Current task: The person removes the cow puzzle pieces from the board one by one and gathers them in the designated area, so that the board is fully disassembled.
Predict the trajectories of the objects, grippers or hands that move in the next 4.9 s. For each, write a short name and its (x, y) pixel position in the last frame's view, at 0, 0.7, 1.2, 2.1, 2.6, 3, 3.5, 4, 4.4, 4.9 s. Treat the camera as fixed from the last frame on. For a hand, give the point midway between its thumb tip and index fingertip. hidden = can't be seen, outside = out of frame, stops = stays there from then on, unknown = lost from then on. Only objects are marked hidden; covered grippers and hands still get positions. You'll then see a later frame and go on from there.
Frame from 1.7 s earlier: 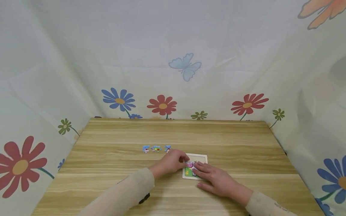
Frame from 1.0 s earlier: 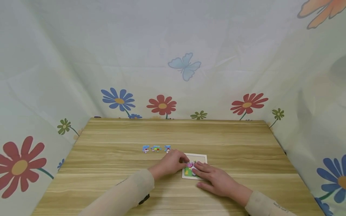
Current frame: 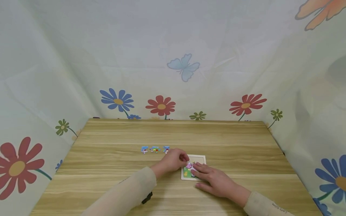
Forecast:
pink cow snout puzzle piece: (188, 166) (188, 165) (188, 165) (188, 166) (189, 165) (189, 165) (188, 164) (188, 162) (185, 160) (175, 158)
left hand: (184, 161) (183, 160) (183, 160) (184, 160) (183, 159) (184, 159) (184, 159) (183, 156) (181, 153) (171, 151)

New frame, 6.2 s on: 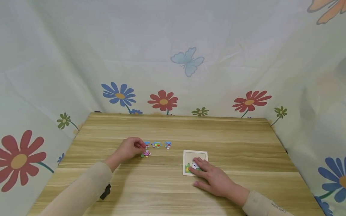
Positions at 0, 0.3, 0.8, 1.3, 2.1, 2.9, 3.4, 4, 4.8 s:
left hand: (143, 148) (143, 148) (144, 150) (143, 152) (163, 150) (189, 154) (192, 158) (193, 156) (194, 155)

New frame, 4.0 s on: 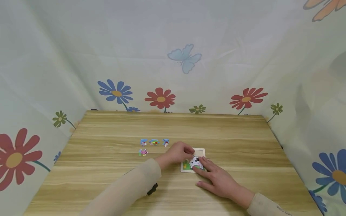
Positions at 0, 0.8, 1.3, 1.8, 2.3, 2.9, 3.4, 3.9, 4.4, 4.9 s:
white cow body puzzle piece: (194, 161) (193, 161) (191, 160) (176, 156) (162, 154) (157, 154) (155, 154) stops
left hand: (190, 154) (192, 152) (187, 151) (174, 147) (161, 145) (156, 145) (154, 146) (153, 145) (152, 145) (149, 145)

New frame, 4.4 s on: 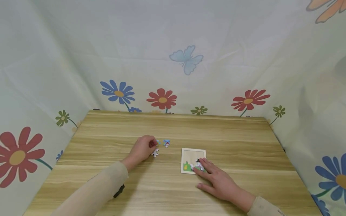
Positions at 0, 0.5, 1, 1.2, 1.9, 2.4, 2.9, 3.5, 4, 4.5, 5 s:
left hand: (153, 145) (150, 146) (156, 148) (163, 148) (187, 151) (191, 154) (193, 154) (195, 157) (196, 158) (198, 157) (197, 155)

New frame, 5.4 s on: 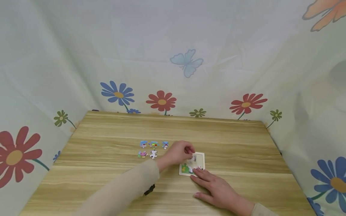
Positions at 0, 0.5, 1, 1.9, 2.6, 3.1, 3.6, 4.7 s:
black-spotted cow rump puzzle piece: (192, 158) (177, 156) (165, 156) (163, 156) (164, 155) (163, 155) (163, 155) hidden
left hand: (190, 153) (175, 151) (163, 151) (161, 151) (162, 150) (162, 152) (163, 153) (181, 158)

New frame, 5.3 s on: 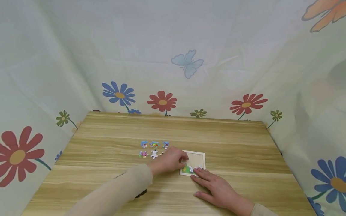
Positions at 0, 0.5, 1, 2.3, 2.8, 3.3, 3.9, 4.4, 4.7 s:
green grass corner puzzle piece: (186, 169) (186, 169) (187, 170) (183, 167) (167, 165) (152, 166) (142, 167) stops
left hand: (183, 161) (183, 164) (184, 164) (181, 158) (166, 156) (152, 157) (142, 159) stops

